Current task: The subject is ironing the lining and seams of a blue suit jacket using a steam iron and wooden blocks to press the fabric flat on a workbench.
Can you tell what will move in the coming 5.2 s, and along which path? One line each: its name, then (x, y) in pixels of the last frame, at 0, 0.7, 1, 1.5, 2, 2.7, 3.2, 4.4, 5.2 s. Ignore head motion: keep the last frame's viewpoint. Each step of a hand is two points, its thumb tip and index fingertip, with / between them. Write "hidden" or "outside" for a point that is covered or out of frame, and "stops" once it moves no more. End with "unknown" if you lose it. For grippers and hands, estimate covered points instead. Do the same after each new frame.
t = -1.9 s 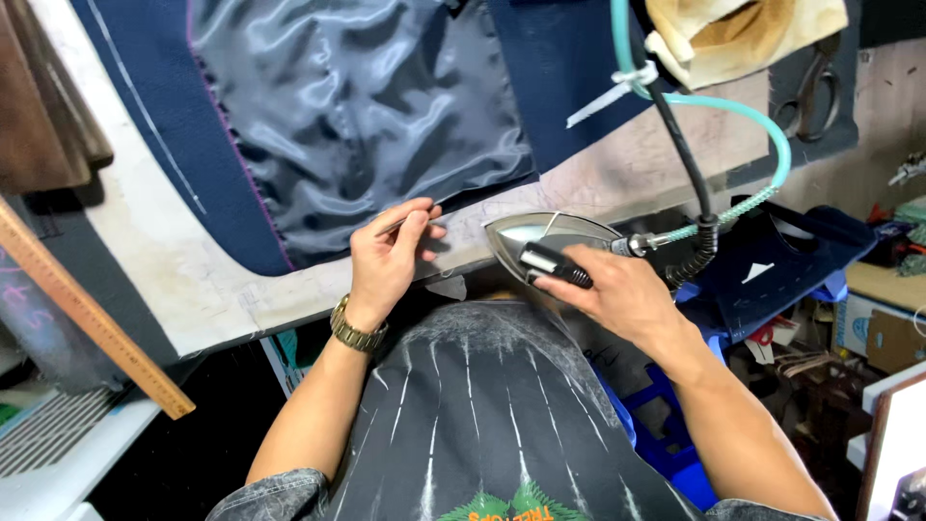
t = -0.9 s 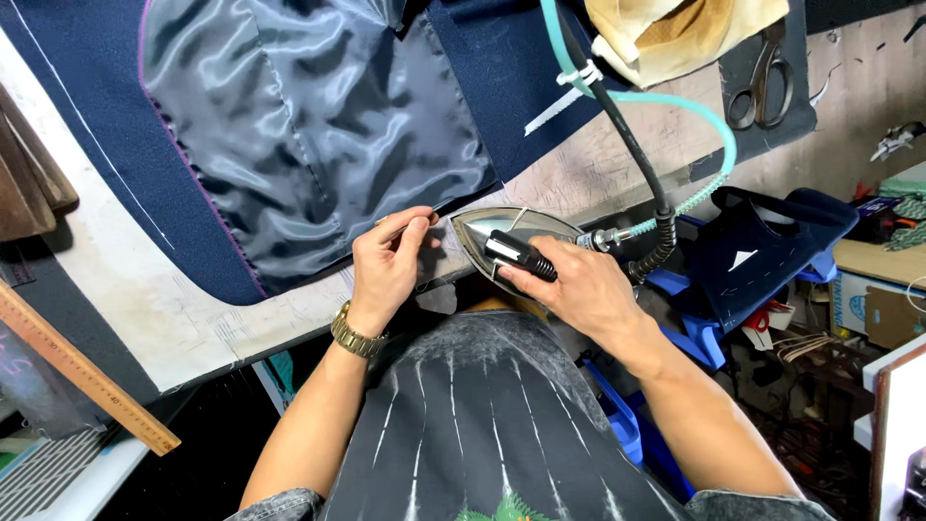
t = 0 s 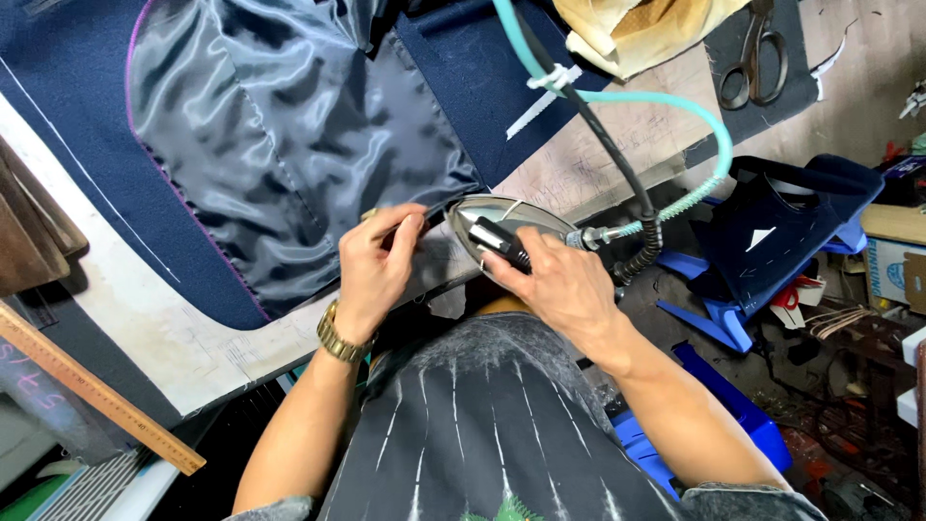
steam iron with black handle: (517, 242) (486, 285) (566, 264) outside hidden hidden hidden hidden outside
blue suit jacket with satin lining: (297, 130) (303, 79) (303, 79) (303, 79) (303, 79) (303, 79) (303, 79) (303, 79) (298, 51)
dark wooden pressing block: (26, 232) (26, 232) (26, 232) (26, 232) outside (428, 266) (372, 300) (130, 346) (130, 346)
thin metal rod: (405, 221) (149, 325) hidden hidden hidden (142, 365) (142, 365) hidden hidden
left hand: (414, 215)/(427, 209) (168, 319)/(178, 353) (169, 317)/(148, 317) (229, 289)/(226, 274) outside (437, 287)/(438, 256) (378, 329)/(358, 299) (222, 302)/(193, 286) (445, 196)/(437, 194)
right hand: (490, 263)/(521, 243) (472, 338)/(488, 298) (562, 260)/(572, 240) outside unknown

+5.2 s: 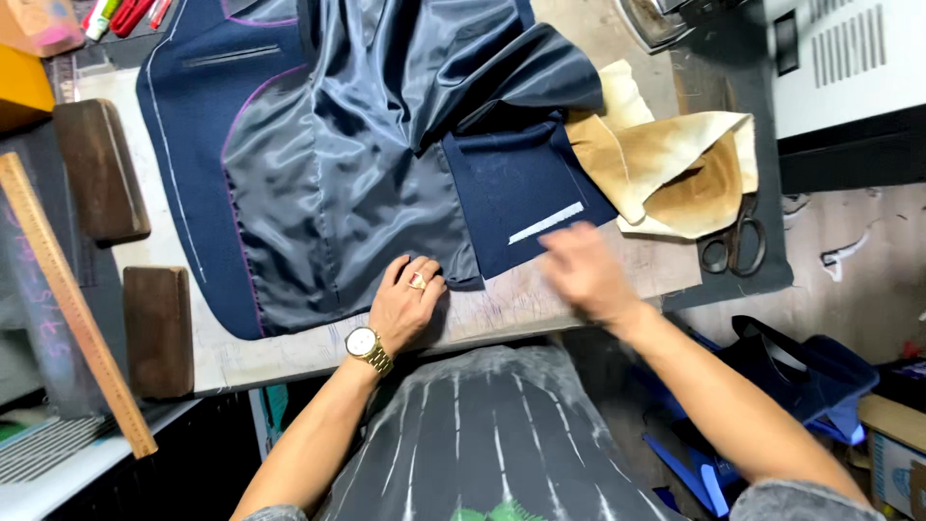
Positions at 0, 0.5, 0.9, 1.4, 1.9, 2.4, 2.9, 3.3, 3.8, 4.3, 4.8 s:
blue suit jacket with satin lining: (369, 145) (371, 140) (371, 144) (371, 146) (353, 135) (348, 143) (349, 137) (357, 131) (355, 143) (359, 166) (356, 172)
left hand: (446, 283)/(440, 280) (246, 281)/(232, 270) (206, 293)/(166, 277) (159, 125)/(131, 116) (205, 153)/(196, 133) (340, 200)/(336, 174) (379, 169)/(383, 155) (338, 114)/(323, 88) (421, 249)/(426, 229) (218, 314)/(188, 303) (213, 312)/(207, 330)
right hand: (565, 247)/(555, 244) (485, 258)/(487, 244) (478, 252)/(478, 234) (416, 198)/(416, 182) (391, 200)/(393, 183) (359, 232)/(355, 206) (519, 138)/(547, 119) (426, 185)/(421, 171) (479, 99)/(487, 86) (476, 178)/(479, 166) (483, 312)/(482, 304)

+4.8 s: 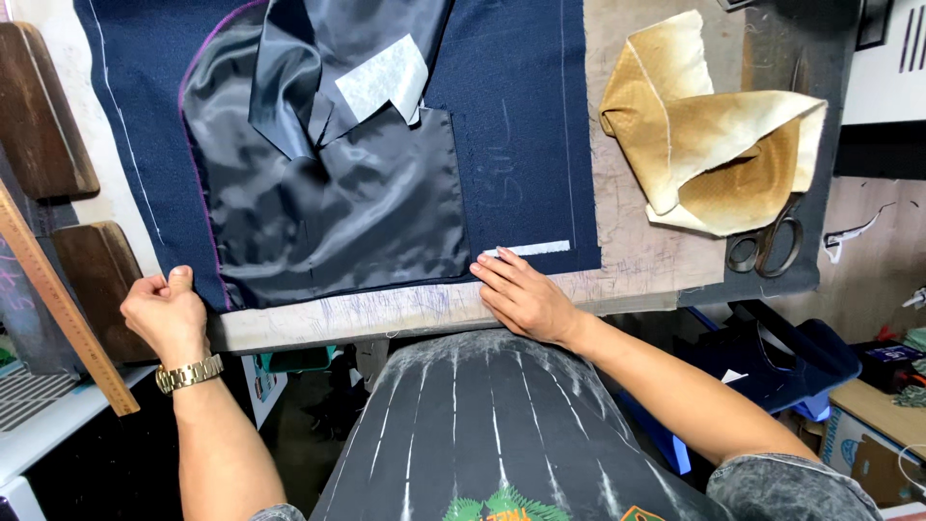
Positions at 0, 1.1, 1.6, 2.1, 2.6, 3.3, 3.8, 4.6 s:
steam iron with black handle: outside outside outside outside outside outside outside (508, 149)
blue suit jacket with satin lining: (347, 123) (343, 90) stops
dark wooden pressing block: (101, 289) (101, 289) (101, 289) (79, 302) (458, 261) (443, 270) stops
dark wooden pressing block: (43, 113) (43, 113) (43, 113) (43, 113) (43, 113) (4, 96) (215, 198) (307, 200)
left hand: (183, 269)/(178, 289) (378, 166)/(379, 144) (114, 283)/(77, 267) (136, 311)/(65, 320) (463, 286)/(463, 252) (75, 133)/outside (246, 251)/(201, 223) (322, 249)/(293, 213)
right hand: (483, 300)/(482, 292) (434, 157)/(432, 142) (512, 98)/(509, 82) (619, 116)/(616, 102) (480, 245)/(474, 221) outside outside (515, 191)/(535, 157)

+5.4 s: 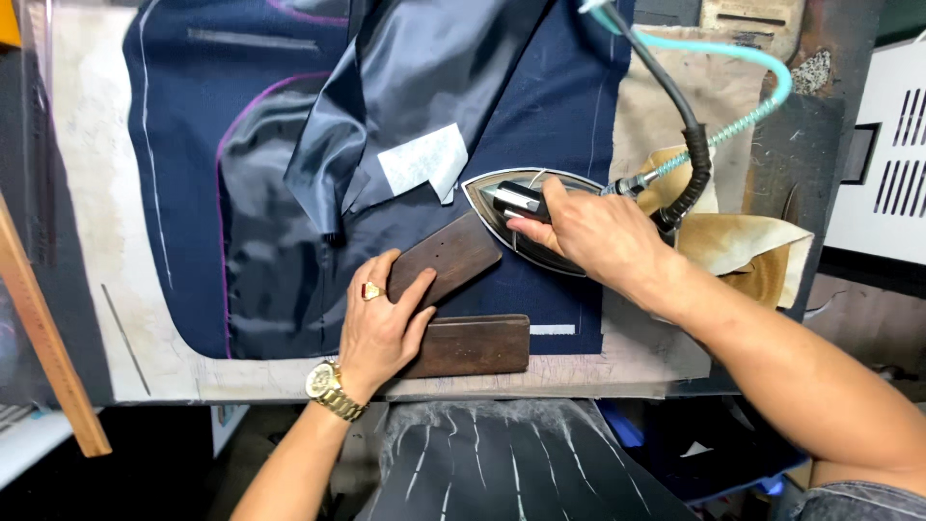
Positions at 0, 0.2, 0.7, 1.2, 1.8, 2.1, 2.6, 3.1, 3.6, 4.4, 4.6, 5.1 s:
steam iron with black handle: (538, 217) (583, 194) (734, 224) (770, 256) (535, 270) (544, 269) (534, 272) (507, 253) (523, 230) (535, 225) (539, 226) (623, 243)
dark wooden pressing block: (438, 263) (461, 245) (503, 198) (559, 249) (380, 275) (389, 266) (337, 319) (281, 348) stops
left hand: (431, 306)/(431, 273) (452, 282)/(450, 247) (510, 249)/(492, 207) (547, 289)/(547, 252) (390, 318)/(375, 289) (382, 306)/(377, 273) (350, 345)/(339, 317) (397, 247)/(408, 226) (394, 249)/(409, 228) (395, 250)/(410, 227) (395, 250)/(410, 228) (384, 281)/(399, 255)
right hand: (517, 227)/(557, 212) (548, 196)/(592, 184) (731, 193)/(774, 200) (785, 227)/(806, 243) (526, 295)/(549, 265) (532, 291)/(557, 267) (524, 302)/(549, 277) (481, 275)/(523, 261) (496, 239)/(541, 232) (515, 232)/(558, 221) (517, 231)/(560, 221) (611, 236)/(653, 232)

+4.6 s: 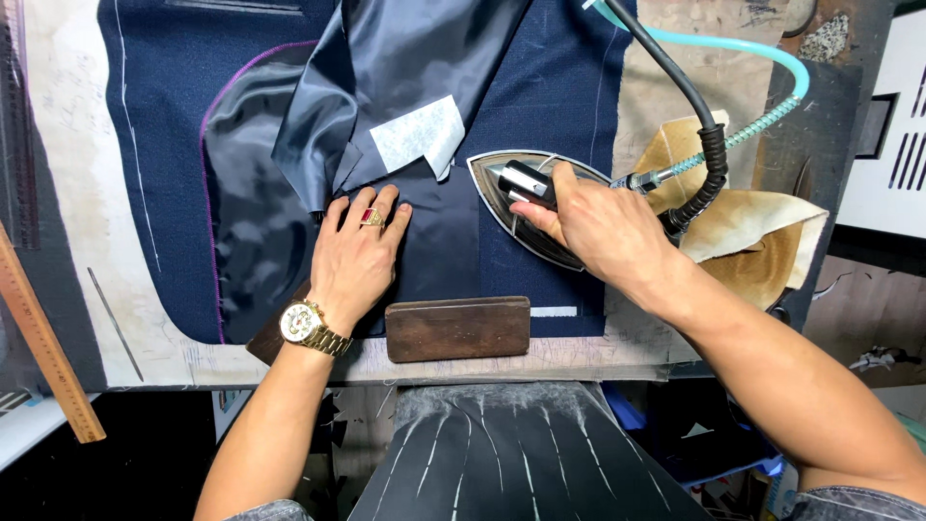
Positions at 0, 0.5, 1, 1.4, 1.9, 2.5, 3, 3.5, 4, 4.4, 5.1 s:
steam iron with black handle: (541, 203) (628, 218) (711, 253) (757, 275) (707, 294) (569, 318) (777, 48) (755, 21) stops
dark wooden pressing block: (457, 329) (457, 329) (457, 329) (457, 329) (439, 364) (266, 331) (263, 313) (81, 301) (52, 267) stops
dark wooden pressing block: (275, 333) (275, 333) (380, 276) (495, 173) (483, 183) (483, 183) (483, 183) (483, 183) (484, 219) (632, 327) (639, 330)
left hand: (392, 231)/(406, 208) (380, 263)/(395, 236) (382, 325)/(368, 286) (491, 243)/(487, 204) (439, 393)/(425, 359) (469, 355)/(469, 339) (299, 335)/(249, 319) (134, 316)/(60, 309) (278, 264)/(273, 242) (309, 280)/(305, 248) (258, 177)/(242, 162)
right hand: (517, 208)/(563, 198) (617, 212)/(660, 208) (728, 231)/(748, 237) (783, 269)/(809, 276) (720, 304)/(743, 300) (584, 335)/(600, 311) outside/(800, 49) (724, 93)/(704, 100) (498, 247)/(474, 207) (605, 351)/(639, 326) (334, 325)/(333, 314)

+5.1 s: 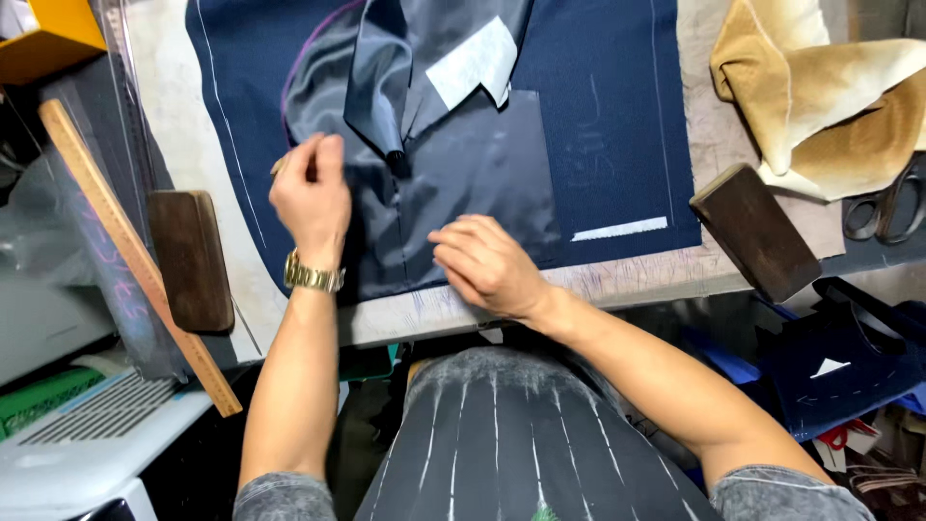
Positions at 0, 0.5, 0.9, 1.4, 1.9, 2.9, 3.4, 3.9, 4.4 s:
blue suit jacket with satin lining: (441, 116) (436, 103) (446, 78) (431, 49) (426, 50) (429, 41) (429, 49) stops
left hand: (345, 142)/(329, 133) (333, 120)/(339, 116) outside outside (330, 76)/(310, 32) (320, 84)/(285, 33) (382, 67)/(379, 29) (375, 122)/(357, 80) (373, 137)/(345, 85)
right hand: (435, 261)/(433, 251) (644, 150)/(666, 143) (416, 77)/(412, 59) (394, 89)/(398, 48) (405, 49)/(403, 22) (437, 43)/(441, 17) (510, 75)/(522, 44) (474, 139)/(478, 113) (432, 172)/(440, 139)

